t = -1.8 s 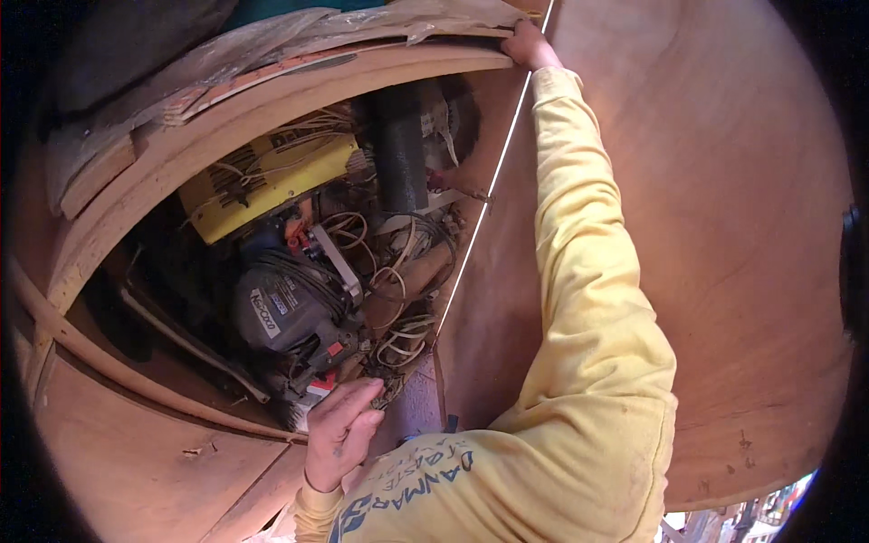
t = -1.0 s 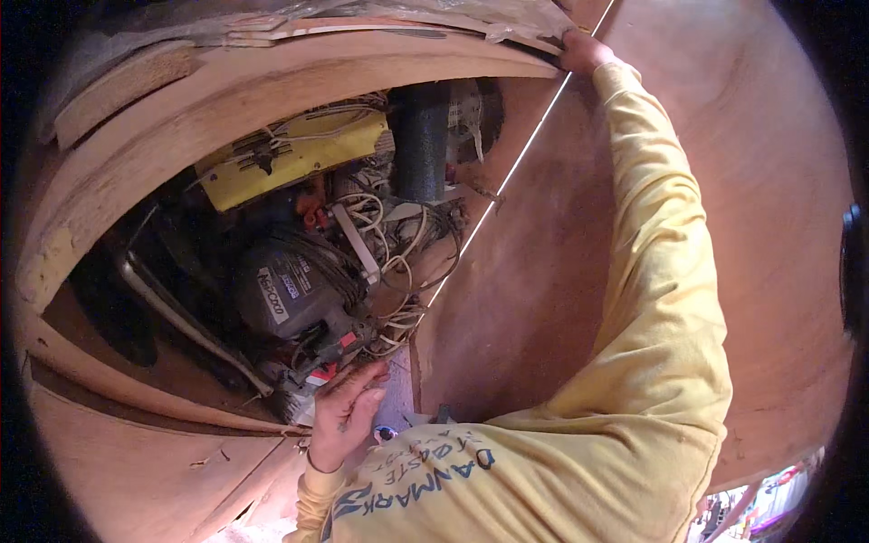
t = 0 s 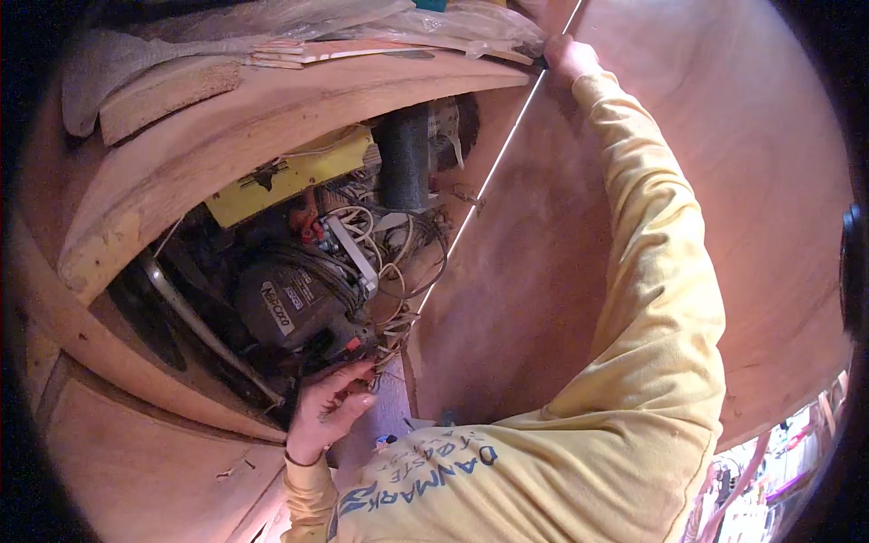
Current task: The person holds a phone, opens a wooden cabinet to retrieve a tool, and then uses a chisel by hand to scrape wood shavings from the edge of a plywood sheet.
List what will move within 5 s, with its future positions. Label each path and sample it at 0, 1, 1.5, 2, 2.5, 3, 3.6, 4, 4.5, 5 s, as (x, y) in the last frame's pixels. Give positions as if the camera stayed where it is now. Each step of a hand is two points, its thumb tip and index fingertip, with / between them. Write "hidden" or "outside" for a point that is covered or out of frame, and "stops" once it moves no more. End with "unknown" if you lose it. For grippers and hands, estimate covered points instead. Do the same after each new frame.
chisel with black and yellow handle: (540, 62) (594, 120) (439, 449) (345, 513) (335, 525) (371, 479) (515, 360) (557, 298) (578, 325) (584, 303)
brown wooden cabinet door: (740, 217) (740, 217) (740, 217) (608, 338) (338, 289) (311, 288) (276, 245) stops
left hand: (371, 396)/(368, 364) (407, 399)/(405, 362) (439, 452)/(431, 428) (347, 522)/(338, 516) (333, 513)/(325, 508) (376, 492)/(365, 482) (520, 360)/(524, 347) (525, 295)/(526, 289) (549, 247)/(549, 245) (574, 231)/(578, 229)
right hand: (562, 58)/(559, 45) (634, 148)/(649, 138) (436, 474)/(459, 462) (484, 478)/(483, 469) (338, 446)/(339, 432) (363, 448)/(364, 430) (515, 372)/(518, 368) (560, 313)/(564, 318) (569, 328)/(569, 334) (577, 302)/(577, 308)

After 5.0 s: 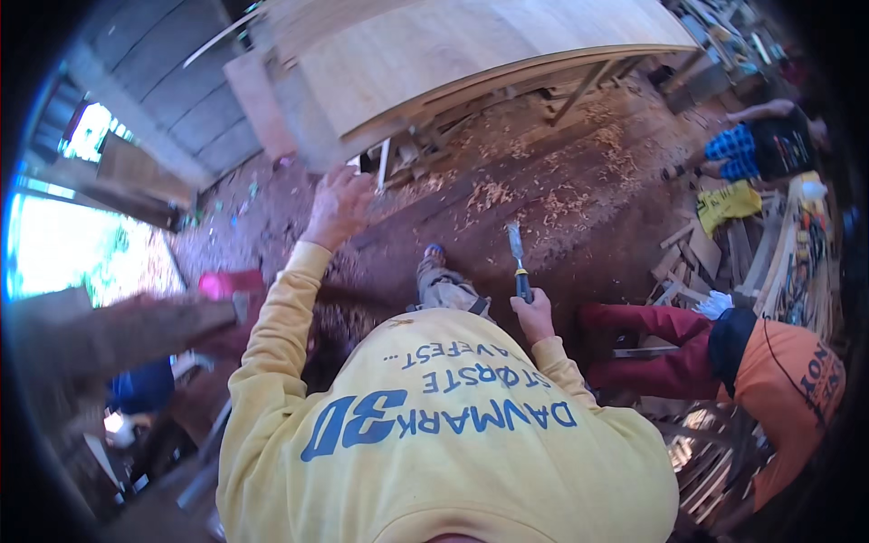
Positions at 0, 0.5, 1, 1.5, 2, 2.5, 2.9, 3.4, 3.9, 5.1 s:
chisel with black and yellow handle: (520, 266) (492, 159) (422, 157) (370, 164) (334, 146) (341, 137) (342, 139) (351, 134) (351, 135) (357, 129)
left hand: (367, 194)/(366, 174) (374, 78)/(376, 56) (378, 63)/(382, 41) (398, 81)/(424, 62) stops
right hand: (512, 291)/(519, 291) (477, 181)/(486, 186) (402, 175)/(399, 182) (349, 182)/(341, 182) (314, 165)/(313, 165) (316, 153)/(315, 158) (323, 156)/(316, 159) (335, 149)/(328, 152) (332, 148)/(325, 153) (339, 141)/(331, 148)

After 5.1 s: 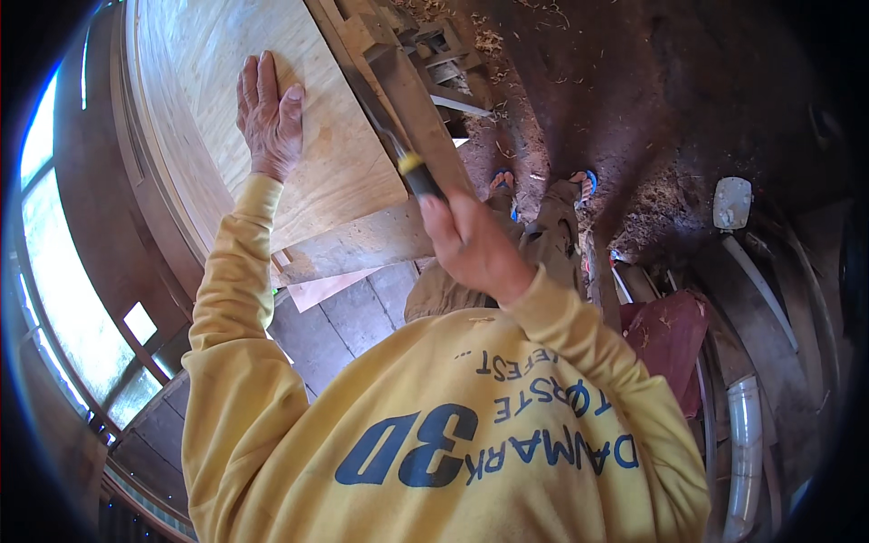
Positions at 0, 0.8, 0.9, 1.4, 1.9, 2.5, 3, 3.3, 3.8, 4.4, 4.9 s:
chisel with black and yellow handle: (403, 152) (429, 154) (428, 161) (443, 167) (399, 154) (464, 158) (424, 151) (397, 132) (370, 76) (356, 65) (467, 43)
right hand: (425, 195)/(436, 207) (445, 214)/(469, 204) (442, 220)/(466, 209) (462, 221)/(472, 216) (421, 208)/(442, 203) (481, 216)/(477, 203) (467, 223)/(464, 177) (434, 199)/(435, 156) (401, 138)/(411, 104) (384, 128)/(404, 98) (437, 123)/(452, 112)

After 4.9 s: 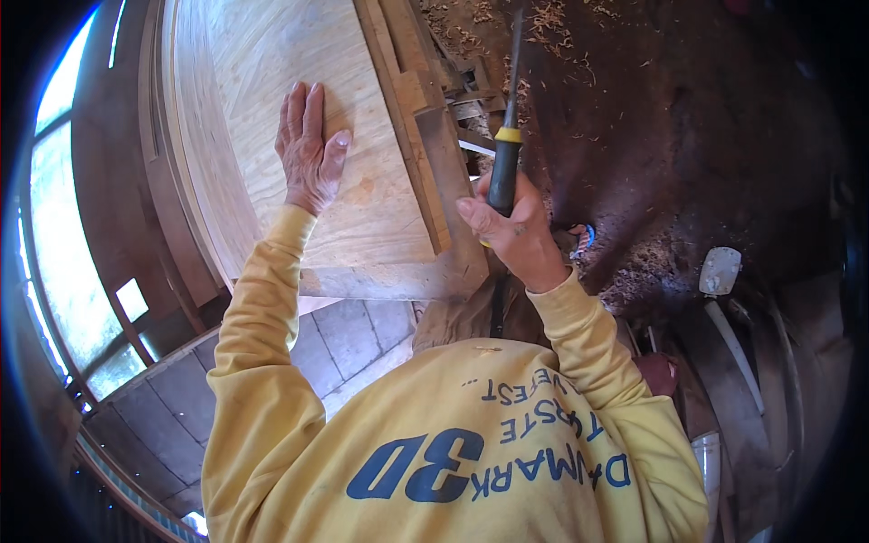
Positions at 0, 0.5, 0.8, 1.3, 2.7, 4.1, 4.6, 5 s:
chisel with black and yellow handle: (509, 125) (489, 152) (466, 152) (470, 151) (560, 129) outside outside outside
large pale plywood panel: (306, 71) (306, 71) (306, 71) (327, 104) (328, 97) (289, 0) stops
left hand: (349, 127)/(316, 84) (345, 111)/(321, 81) (340, 130)/(314, 109) (301, 240)/(322, 217) (301, 238)/(314, 234) (324, 17)/(293, 7) stops
right hand: (470, 197)/(483, 186) (467, 203)/(464, 191) (454, 191)/(457, 188) (454, 185)/(460, 193) (558, 184)/(569, 179) (404, 31)/(429, 29) outside outside

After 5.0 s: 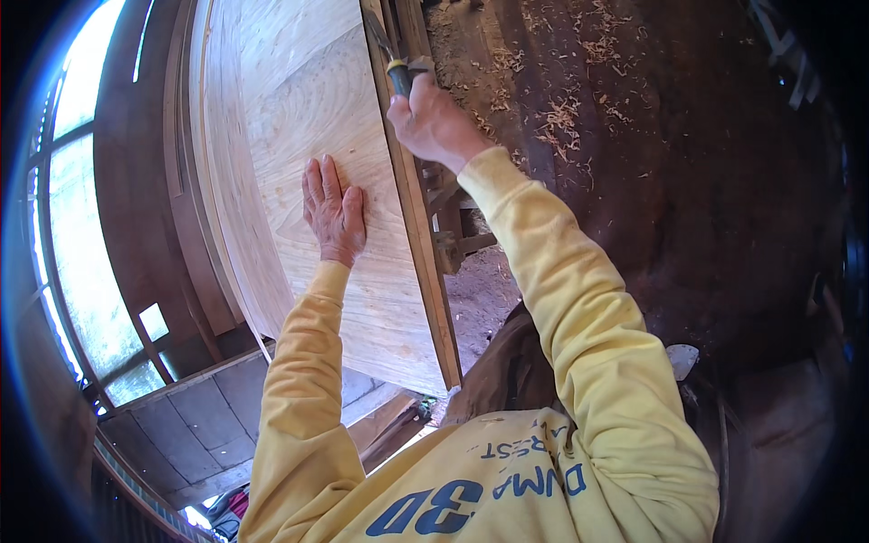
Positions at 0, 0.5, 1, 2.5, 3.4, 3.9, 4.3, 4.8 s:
chisel with black and yellow handle: (394, 61) (395, 79) (412, 159) (472, 237) (439, 329) (469, 378) (453, 349) (428, 214)
right hand: (396, 102)/(418, 103) (395, 108)/(416, 109) (417, 203)/(438, 195) (473, 298)/(488, 267) (451, 374)/(462, 346) (474, 410)/(483, 385) (463, 387)/(473, 364) (437, 263)/(454, 247)

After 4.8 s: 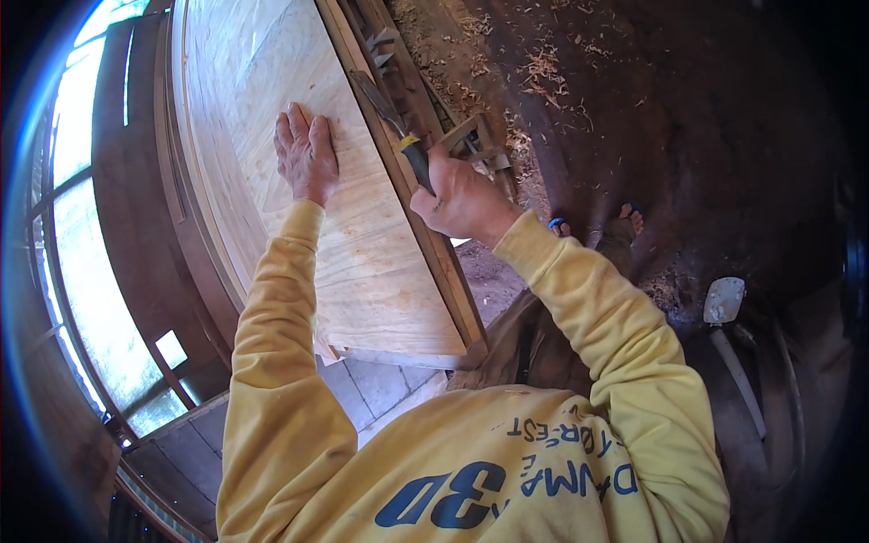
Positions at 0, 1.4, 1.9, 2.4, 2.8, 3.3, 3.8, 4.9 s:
chisel with black and yellow handle: (403, 136) (382, 18) (347, 12) outside outside outside outside outside
left hand: (323, 117)/(293, 104) (322, 105)/(288, 92) (328, 112)/(290, 96) (321, 81)/(286, 66) (298, 21)/(276, 13) (281, 9)/(263, 4) outside/(256, 1) outside
right hand: (424, 185)/(442, 170) (386, 50)/(404, 44) (354, 37)/(371, 33) (342, 20)/(361, 13) (329, 12)/(350, 5) outside outside outside

